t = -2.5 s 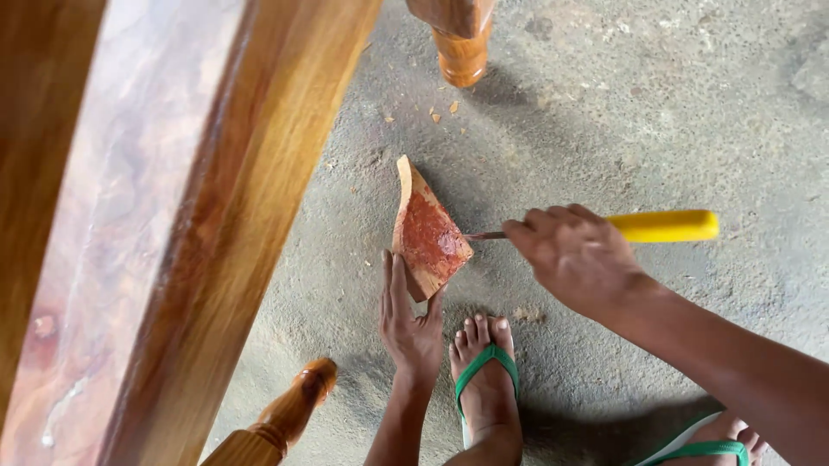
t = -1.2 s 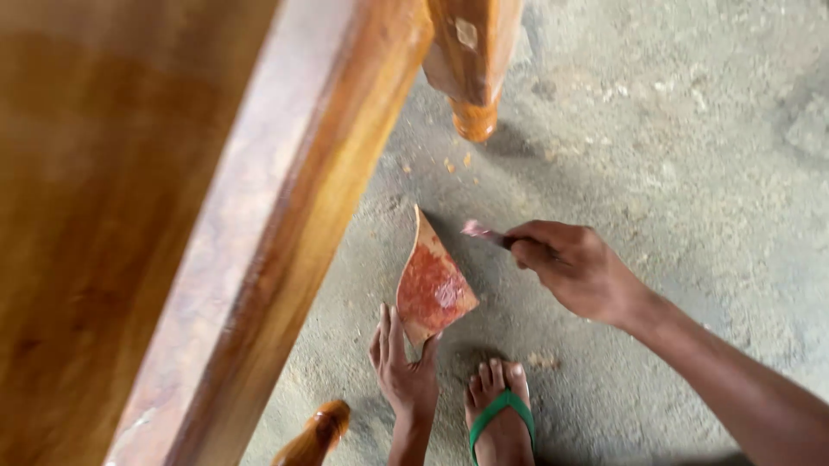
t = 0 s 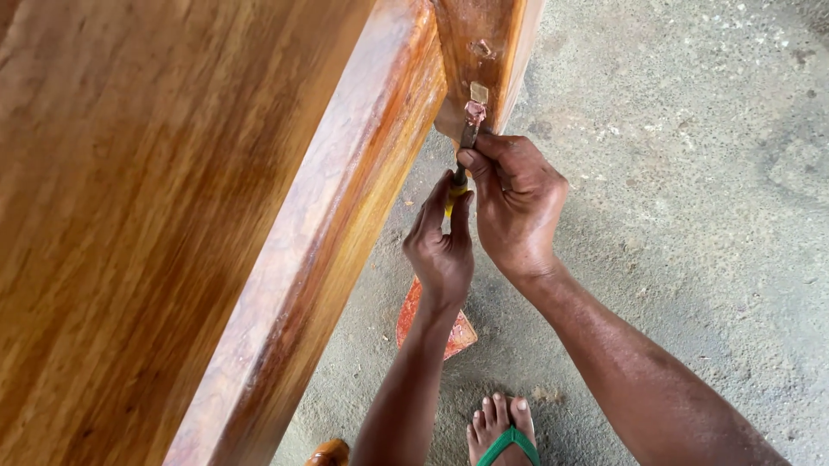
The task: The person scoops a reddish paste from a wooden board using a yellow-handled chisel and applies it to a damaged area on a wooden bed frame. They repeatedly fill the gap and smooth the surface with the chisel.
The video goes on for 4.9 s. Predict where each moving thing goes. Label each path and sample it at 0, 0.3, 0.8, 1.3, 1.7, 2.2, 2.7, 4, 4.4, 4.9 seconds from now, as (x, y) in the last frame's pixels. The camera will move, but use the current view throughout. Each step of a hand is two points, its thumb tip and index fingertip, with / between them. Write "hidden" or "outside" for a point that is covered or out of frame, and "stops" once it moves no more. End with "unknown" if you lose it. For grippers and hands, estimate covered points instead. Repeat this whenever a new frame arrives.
yellow-handled chisel: (460, 175) (463, 175) (462, 174) (467, 186) (468, 299) (453, 281) (466, 271) (588, 300) (584, 324) (546, 275)
left hand: (463, 195)/(446, 173) (463, 193)/(447, 170) (463, 192)/(447, 168) (469, 207)/(456, 181) (459, 328)/(468, 293) (429, 317)/(449, 270) (448, 307)/(462, 268) (491, 360)/(421, 321) (413, 356)/(374, 329) (426, 354)/(403, 321)
right hand: (468, 155)/(473, 142) (470, 155)/(475, 143) (471, 152)/(476, 143) (474, 160)/(476, 154) (453, 219)/(447, 202) (456, 177)/(430, 177) (464, 170)/(438, 171) (581, 265)/(560, 249) (534, 305)/(534, 299) (499, 297)/(489, 284)

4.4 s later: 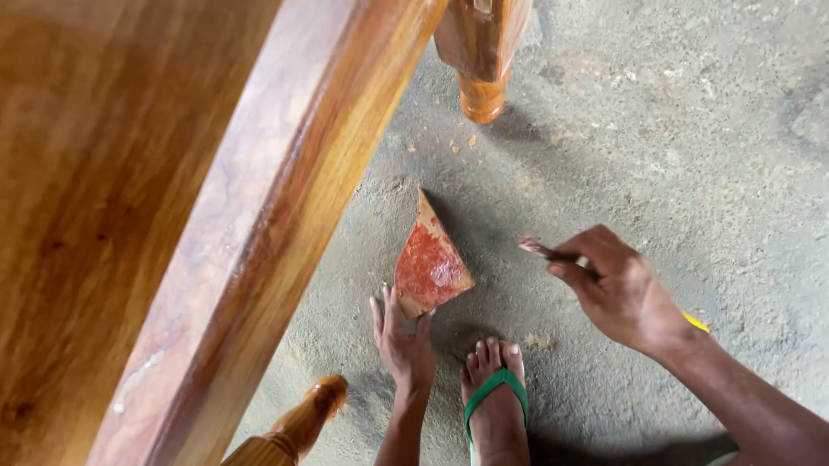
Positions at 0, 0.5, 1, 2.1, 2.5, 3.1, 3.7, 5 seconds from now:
yellow-handled chisel: (609, 282) (570, 235) (559, 233) (532, 140) (513, 121) (505, 122) (507, 119) (609, 183)
triangular wooden board with red paste: (429, 261) (448, 249) (452, 249) (431, 272) stops
left hand: (429, 314)/(391, 286) (442, 310)/(421, 276) (448, 309)/(424, 275) (511, 253)/(469, 221) (525, 146)/(499, 107) (513, 139)/(493, 104) (513, 140)/(494, 104) (551, 202)/(542, 178)
right hand: (557, 263)/(557, 257) (518, 258)/(509, 244) (503, 256)/(499, 247) (527, 91)/(531, 84) (521, 83)/(529, 76) (513, 82)/(524, 79) (513, 82)/(525, 77) (589, 122)/(589, 117)

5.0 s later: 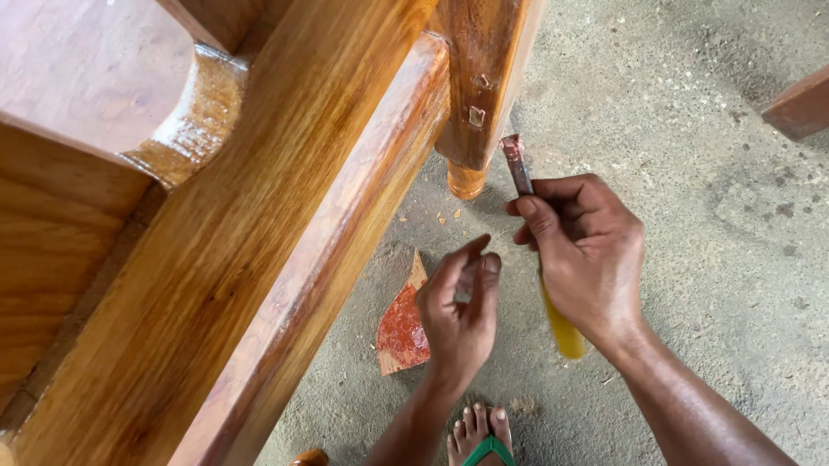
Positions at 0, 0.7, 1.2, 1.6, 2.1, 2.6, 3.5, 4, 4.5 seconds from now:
yellow-handled chisel: (541, 252) (450, 248) (448, 275) (548, 334) (545, 309) (509, 304) (695, 179) hidden hidden
triangular wooden board with red paste: (405, 321) (405, 321) (405, 321) (405, 321) (415, 291) (419, 290) (390, 307) (309, 367) (263, 382)
left hand: (496, 267)/(489, 247) (446, 296)/(448, 269) (447, 322)/(450, 298) (391, 362)/(316, 328) (392, 348)/(363, 308) (407, 355)/(384, 317) (378, 350)/(373, 333) (281, 410)/(288, 397) (210, 374)/(118, 432)
right hand: (526, 205)/(526, 202) (460, 184)/(464, 185) (458, 215)/(458, 215) (529, 288)/(515, 291) (492, 310)/(491, 302) (469, 323)/(462, 314) (588, 251)/(588, 241) unknown

